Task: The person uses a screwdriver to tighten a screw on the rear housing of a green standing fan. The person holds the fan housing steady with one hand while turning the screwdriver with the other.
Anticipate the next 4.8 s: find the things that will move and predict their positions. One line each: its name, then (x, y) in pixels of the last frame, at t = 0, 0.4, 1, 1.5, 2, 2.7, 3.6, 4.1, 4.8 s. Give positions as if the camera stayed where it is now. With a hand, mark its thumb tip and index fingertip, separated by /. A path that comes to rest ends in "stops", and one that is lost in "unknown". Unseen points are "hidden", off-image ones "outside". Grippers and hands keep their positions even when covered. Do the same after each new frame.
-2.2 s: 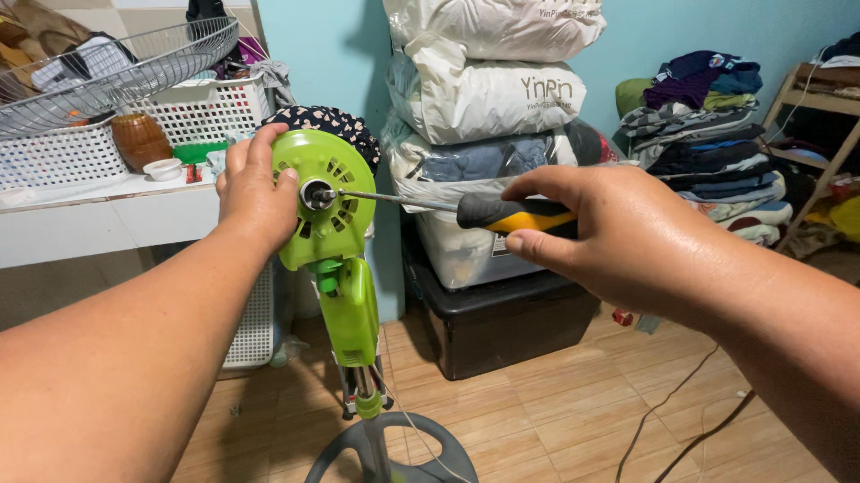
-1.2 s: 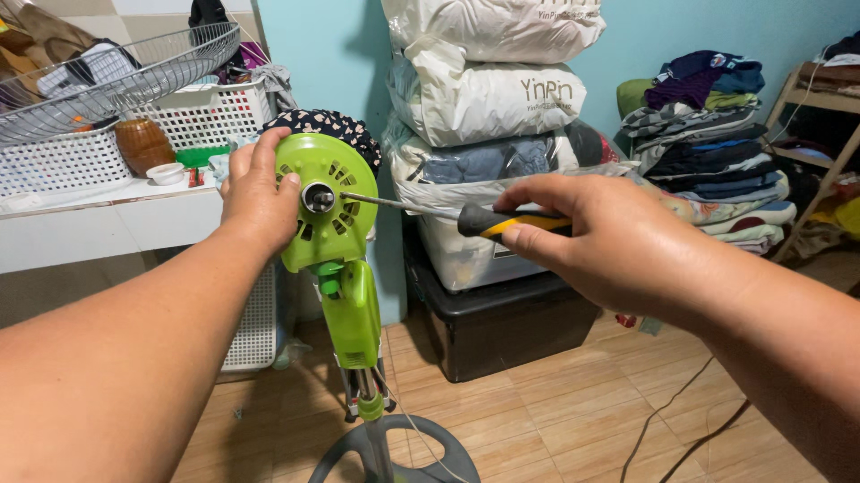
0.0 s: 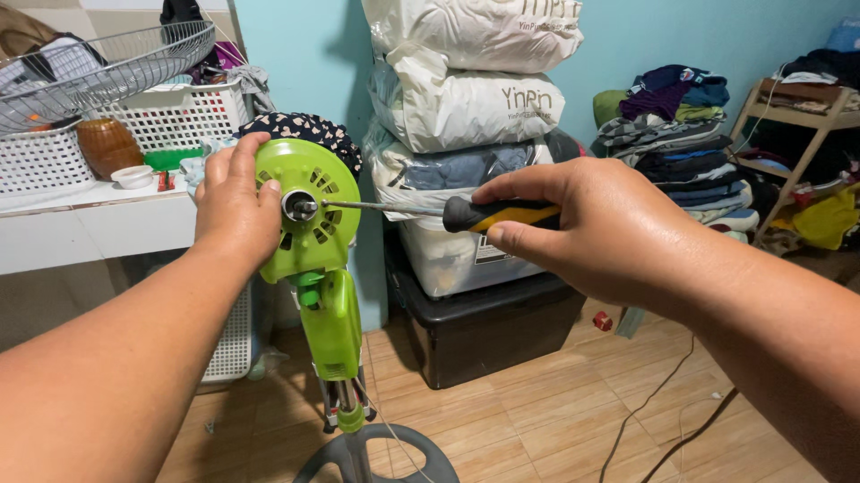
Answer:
black and yellow screwdriver: (464, 215) (463, 225) (453, 213) (464, 237) (460, 235) (459, 201) (393, 219) (427, 229) (393, 263)
green standing fan: (308, 252) (308, 251) (308, 251) (311, 249) (308, 249) (314, 253) (323, 252) (332, 247) (330, 250)
left hand: (274, 189)/(266, 139) (274, 190)/(266, 139) (274, 189)/(263, 138) (275, 188)/(263, 138) (277, 191)/(259, 137) (270, 215)/(250, 143) (323, 202)/(350, 234) (339, 191)/(363, 200) (333, 191)/(350, 209)
right hand: (488, 237)/(488, 209) (490, 217)/(486, 221) (477, 241)/(476, 201) (477, 262)/(475, 235) (479, 258)/(479, 231) (483, 227)/(481, 200) (424, 261)/(433, 206) (451, 265)/(471, 227) (437, 247)/(421, 299)

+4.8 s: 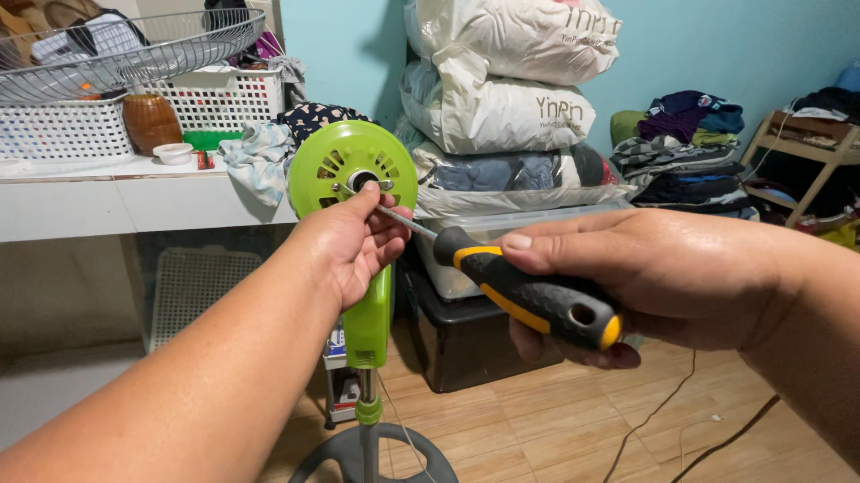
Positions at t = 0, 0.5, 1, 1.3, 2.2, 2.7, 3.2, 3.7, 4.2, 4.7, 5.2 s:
black and yellow screwdriver: (460, 250) (451, 251) (449, 238) (447, 223) (464, 192) (467, 177) (465, 185) (474, 187) (468, 201) (476, 208) (479, 204)
left hand: (371, 184)/(386, 202) (373, 181)/(388, 200) (370, 180)/(390, 197) (369, 172)/(384, 191) (328, 183)/(276, 164) (339, 199)/(298, 153) (338, 199)/(296, 151) (340, 200)/(299, 152) (365, 217)/(297, 145) (359, 212)/(293, 143) (361, 212)/(293, 145)
right hand: (510, 235)/(480, 288) (514, 234)/(510, 307) (528, 215)/(473, 230) (505, 272)/(488, 198) (511, 227)/(492, 174) (514, 203)/(503, 157) (513, 212)/(503, 168) (526, 221)/(512, 177) (523, 250)/(505, 201) (503, 233)/(505, 200) (504, 239)/(508, 205)

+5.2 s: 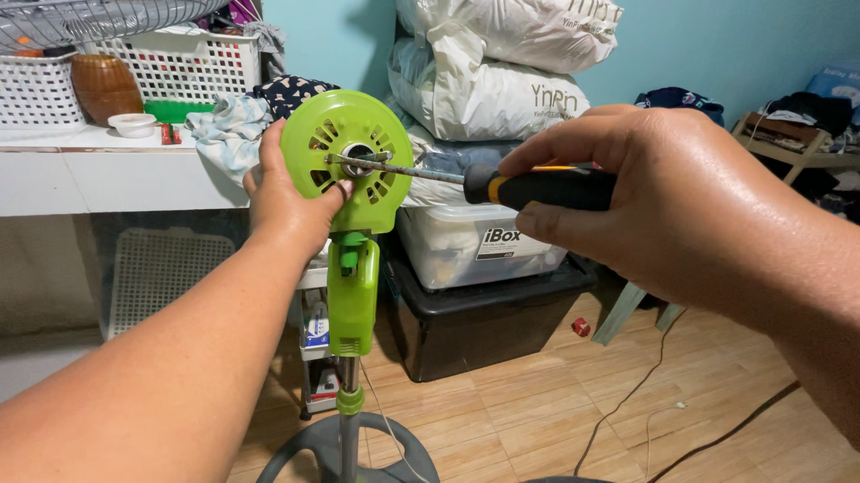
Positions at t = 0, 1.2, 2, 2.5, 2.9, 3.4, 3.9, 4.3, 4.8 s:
black and yellow screwdriver: (484, 184) (472, 190) (473, 183) (472, 173) (456, 150) (452, 160) (451, 156) (452, 159) (444, 167)
right hand: (511, 220)/(513, 186) (513, 230)/(509, 202) (519, 217)/(507, 178) (528, 224)/(506, 166) (522, 180)/(479, 134) (511, 198)/(477, 148) (511, 199)/(468, 142) (500, 191)/(473, 143) (481, 205)/(465, 155)

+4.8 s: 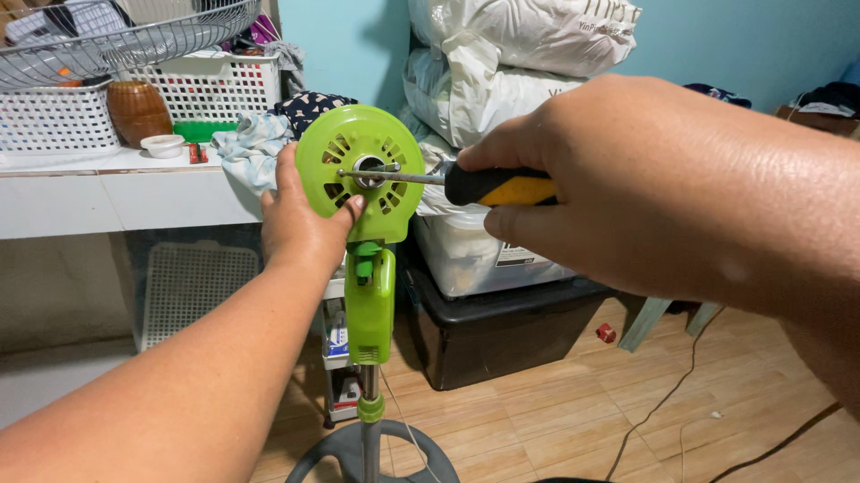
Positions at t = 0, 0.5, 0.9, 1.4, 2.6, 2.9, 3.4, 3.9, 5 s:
black and yellow screwdriver: (466, 182) (469, 192) (480, 222) (493, 203) (469, 165) (474, 159) (462, 156) (473, 162) (471, 237)
right hand: (505, 221)/(486, 169) (499, 234)/(493, 181) (510, 218)/(506, 236) (525, 247)/(515, 195) (511, 190)/(526, 137) (504, 164)/(522, 115) (519, 186)/(486, 125) (528, 193)/(515, 155) (509, 218)/(450, 221)

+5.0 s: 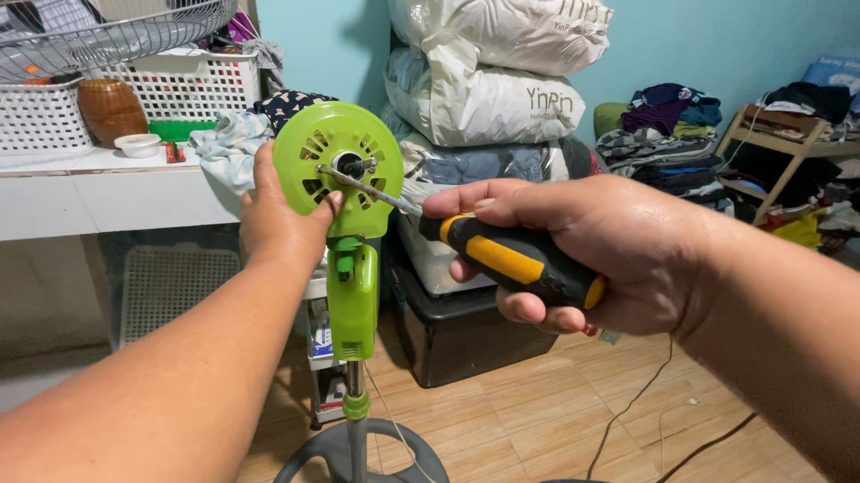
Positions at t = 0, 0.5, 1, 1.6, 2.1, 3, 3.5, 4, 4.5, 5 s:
black and yellow screwdriver: (446, 225) (435, 210) (468, 184) (513, 169) (500, 171) (498, 159) (497, 150) (503, 151) (469, 155) (454, 146)
right hand: (481, 205)/(426, 211) (494, 240)/(430, 183) (517, 212)/(508, 176) (565, 208)/(544, 151) (564, 217)/(529, 164) (567, 191)/(548, 127) (559, 180)/(546, 112) (564, 178)/(552, 111) (529, 193)/(507, 128) (497, 180)/(493, 123)

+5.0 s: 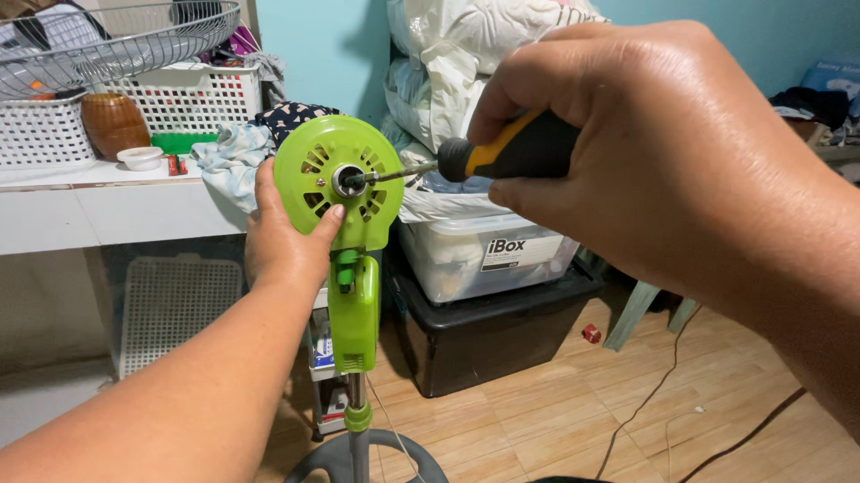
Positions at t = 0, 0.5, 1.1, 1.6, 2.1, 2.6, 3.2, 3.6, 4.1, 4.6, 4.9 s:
black and yellow screwdriver: (460, 160) (475, 162) (514, 182) (524, 173) (554, 162) (545, 167) (547, 168) (532, 192) (563, 183) (546, 188) (529, 182)
green standing fan: (348, 233) (346, 231) (344, 232) (344, 234) (357, 241) (343, 240) (345, 242) (343, 243) (331, 238) (357, 231) (357, 235)
left hand: (340, 216)/(271, 159) (337, 215)/(268, 158) (336, 218)/(267, 160) (333, 215)/(269, 157) (378, 210)/(374, 180) (335, 204)/(333, 193) (311, 167)/(310, 168) (336, 177)/(360, 209) (140, 148)/(96, 146) (329, 170)/(294, 138) (316, 174)/(305, 153)
right hand: (503, 193)/(498, 136) (519, 199)/(518, 141) (558, 182)/(554, 166) (584, 170)/(578, 162) (631, 157)/(599, 163) (623, 165)/(589, 172) (625, 157)/(585, 171) (596, 180)/(574, 183) (631, 173)/(607, 176) (612, 175)/(582, 186) (602, 172)/(573, 179)

